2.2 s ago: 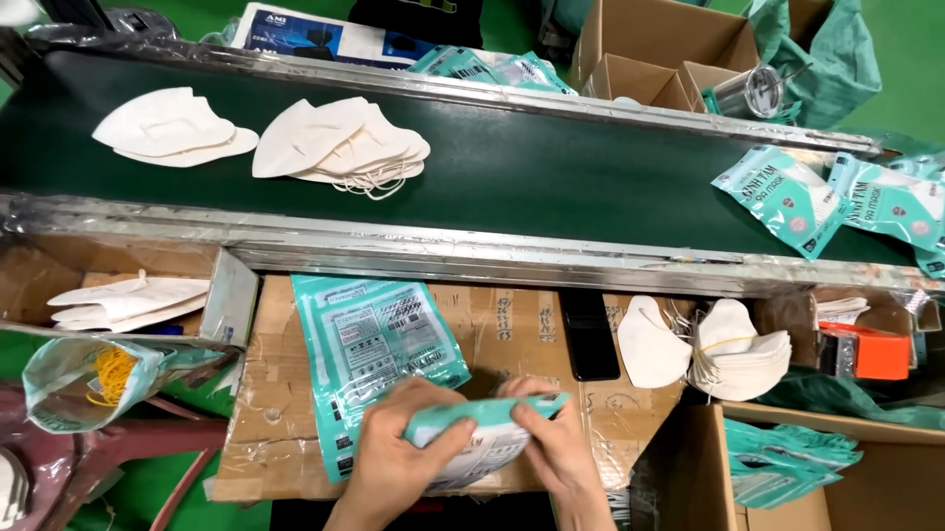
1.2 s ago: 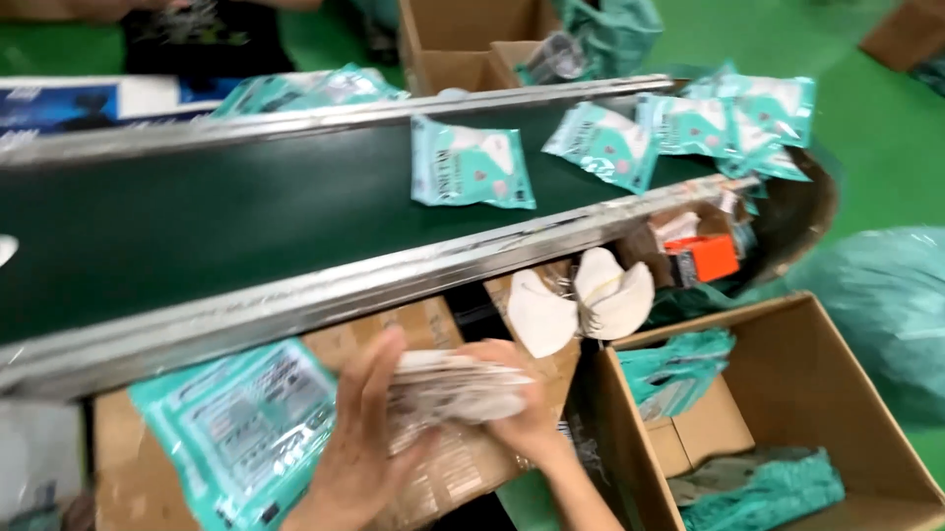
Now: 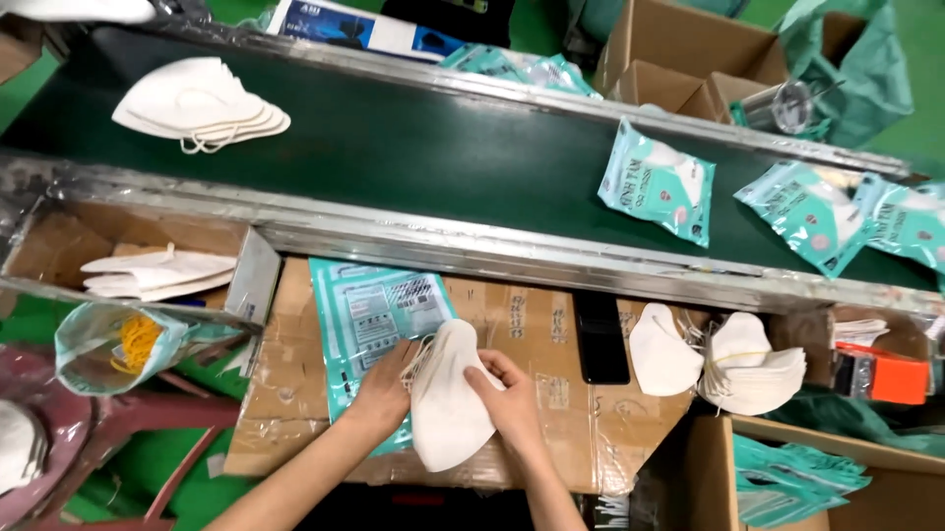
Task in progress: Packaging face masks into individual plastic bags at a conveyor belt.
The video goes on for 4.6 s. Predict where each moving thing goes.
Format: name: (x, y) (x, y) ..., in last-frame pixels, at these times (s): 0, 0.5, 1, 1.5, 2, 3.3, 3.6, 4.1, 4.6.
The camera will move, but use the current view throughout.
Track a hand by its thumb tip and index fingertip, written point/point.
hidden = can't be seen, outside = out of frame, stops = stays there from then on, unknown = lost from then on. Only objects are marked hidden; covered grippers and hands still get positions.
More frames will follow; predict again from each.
teal mask pouch: (387, 327) (376, 329) (452, 326) (434, 330) (485, 398) (680, 188) stops
stack of white masks: (449, 395) (446, 391) (475, 399) (446, 346) hidden hidden hidden hidden hidden
stack of white masks: (198, 103) (198, 103) (198, 103) (198, 103) (198, 103) (349, 129) (585, 344) (557, 393) (509, 370)
left hand: (413, 382)/(424, 359) (409, 383)/(416, 362) (432, 395)/(407, 374) (458, 401)/(446, 367) (473, 409)/(470, 383) (393, 170)/(388, 140) (549, 364)/(558, 302) (539, 423)/(521, 333) (425, 367)/(431, 347)
right hand: (472, 368)/(471, 355) (467, 366)/(471, 350) (496, 373)/(503, 364) (482, 390)/(474, 379) (506, 410)/(514, 384) (587, 274)/(609, 241) (579, 358)/(590, 330) (540, 416)/(582, 359) (539, 363)/(542, 347)

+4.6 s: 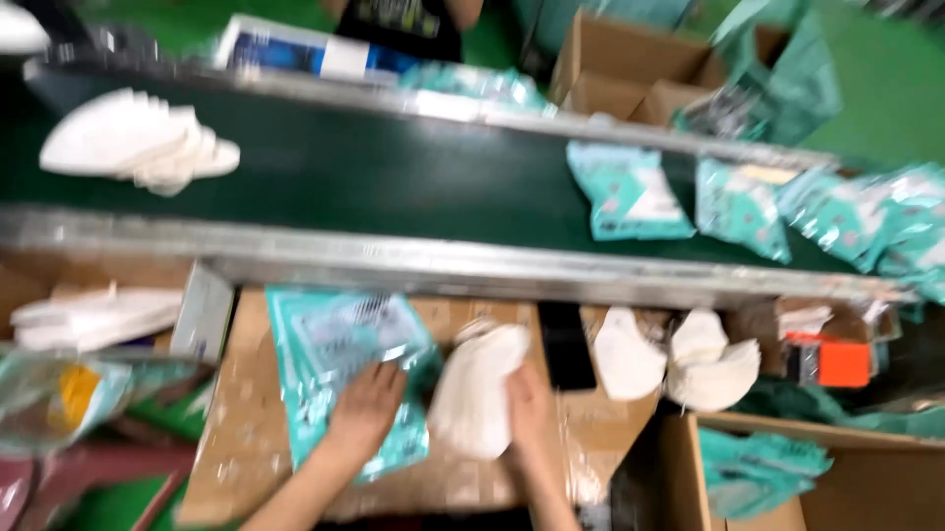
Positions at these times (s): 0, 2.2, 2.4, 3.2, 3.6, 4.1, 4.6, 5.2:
teal mask pouch: (359, 347) (512, 409) (462, 438) (583, 218) (586, 237) stops
teal mask pouch: hidden (354, 347) (354, 347) (354, 347) (354, 347) (354, 347) (354, 347) (338, 369)
stack of white masks: (137, 140) (137, 140) (137, 140) (270, 163) (535, 357) (523, 409) (536, 393) (409, 430)
right hand: (510, 380)/(512, 363) (527, 407)/(528, 393) (511, 414)/(514, 409) (535, 271)/(556, 244) (525, 364)/(533, 316) (510, 430)/(545, 374) (560, 403)/(559, 386) (429, 403)/(427, 392)

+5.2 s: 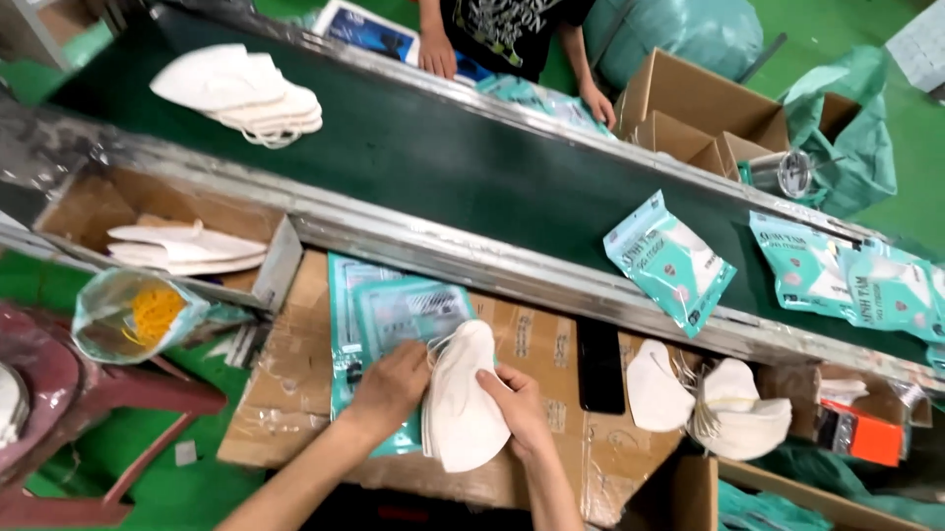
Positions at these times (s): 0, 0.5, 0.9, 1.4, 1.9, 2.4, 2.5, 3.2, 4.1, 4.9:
teal mask pouch: (411, 327) (464, 328) (475, 335) (507, 400) (525, 445) (522, 433) (546, 385) (814, 300) stops
stack of white masks: (465, 398) (492, 402) (500, 364) hidden hidden hidden hidden hidden hidden hidden
stack of white masks: (236, 91) (236, 91) (236, 91) (236, 91) (236, 91) (236, 91) (236, 91) (493, 240) (561, 400) (596, 425)
left hand: (423, 375)/(428, 364) (457, 378)/(445, 360) (484, 398)/(482, 385) (529, 413)/(530, 381) (485, 394)/(477, 394) (508, 400)/(504, 388) (506, 365)/(504, 346) (504, 278)/(526, 260) (466, 202)/(474, 194) (554, 446)/(559, 359)
right hand: (480, 379)/(475, 369) (513, 377)/(518, 364) (515, 405)/(507, 392) (522, 428)/(524, 406) (594, 396)/(592, 393) (549, 405)/(551, 397) (566, 363)/(573, 356) (597, 369)/(634, 334) (569, 426)/(580, 412) unknown

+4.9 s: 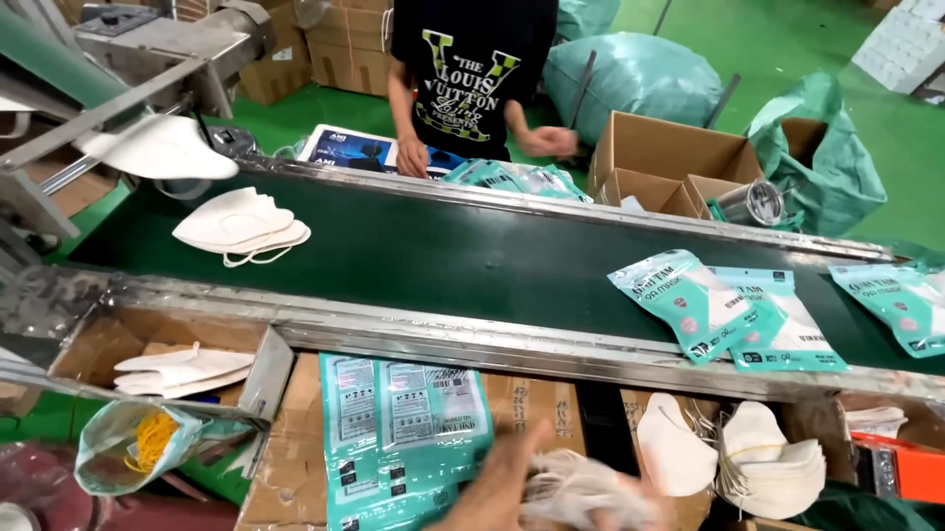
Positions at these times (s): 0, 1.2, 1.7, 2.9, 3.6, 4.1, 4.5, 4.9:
teal mask pouch: (431, 419) (431, 419) (388, 402) (462, 421) (492, 453) (517, 480) (532, 484) (511, 487)
stack of white masks: (583, 494) (532, 450) (433, 463) (502, 444) hidden hidden hidden hidden
left hand: (552, 524)/(541, 426) (472, 494)/(475, 466) (443, 449)/(448, 427) unknown

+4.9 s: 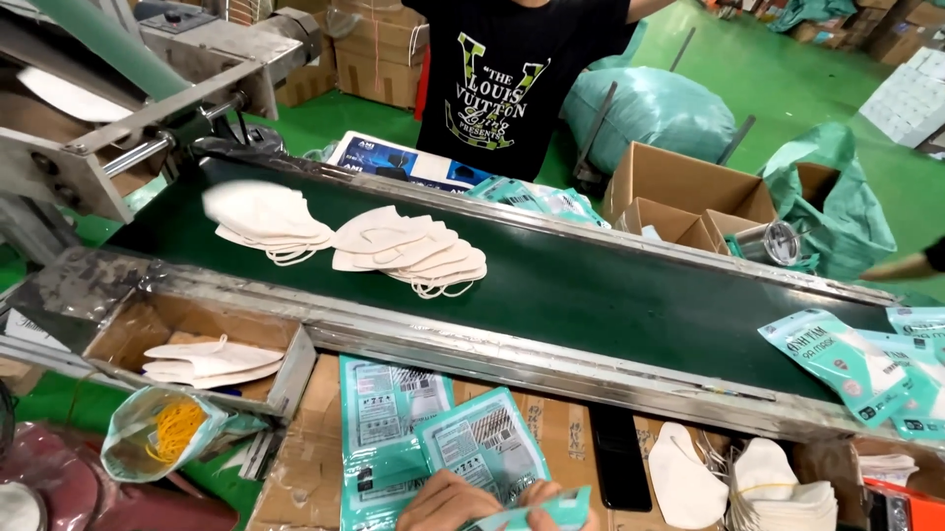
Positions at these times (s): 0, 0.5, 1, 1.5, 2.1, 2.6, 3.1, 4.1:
teal mask pouch: (534, 513) (701, 327) stops
teal mask pouch: (481, 448) (481, 448) (481, 448) (481, 448) (495, 438) (553, 438) (527, 429) (503, 524)
stack of white masks: (409, 248) (406, 249) (630, 495) (607, 493) (563, 528) outside (565, 520) hidden
left hand: (508, 513)/(492, 515) (428, 263)/(437, 247) (551, 522)/(542, 411) (587, 510)/(573, 450) (538, 515)/(542, 492) (566, 506)/(576, 492) (534, 501)/(525, 481) (444, 502)/(446, 487)
right hand: (532, 507)/(539, 512) (605, 414)/(628, 380) (615, 506)/(640, 471) outside/(631, 465) (585, 511)/(581, 499) (571, 512)/(584, 498) (577, 494)/(601, 468) (623, 529)/(643, 506)

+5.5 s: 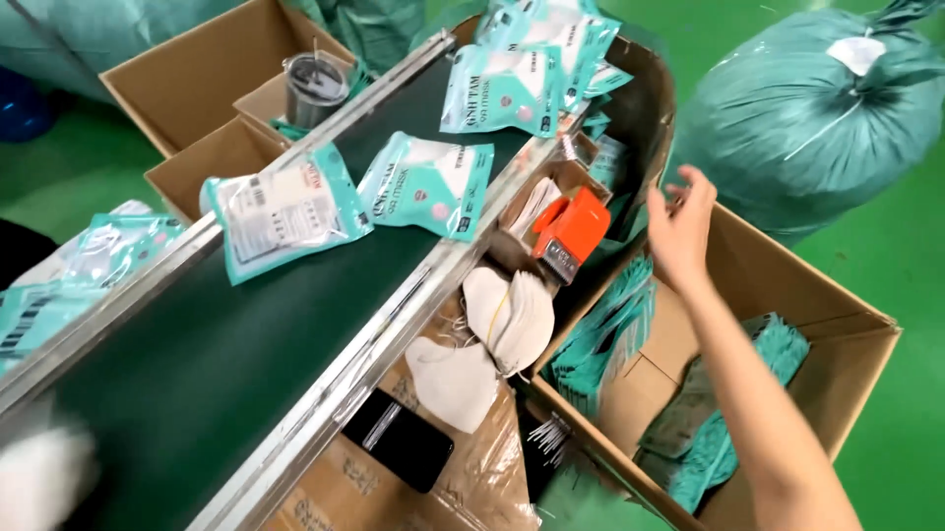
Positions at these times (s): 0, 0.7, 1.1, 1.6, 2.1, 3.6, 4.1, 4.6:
stack of white masks: hidden (396, 233) (403, 242) (422, 243) outside outside outside outside
green sack with cardboard lining: (613, 125) (597, 77) (651, 117) (635, 127) (494, 191) hidden hidden hidden
right hand: (650, 196)/(674, 175) (650, 110)/(652, 116) (704, 115)/(700, 125) (618, 219)/(609, 200) (511, 437)/(480, 383) (392, 519)/(382, 506) outside outside

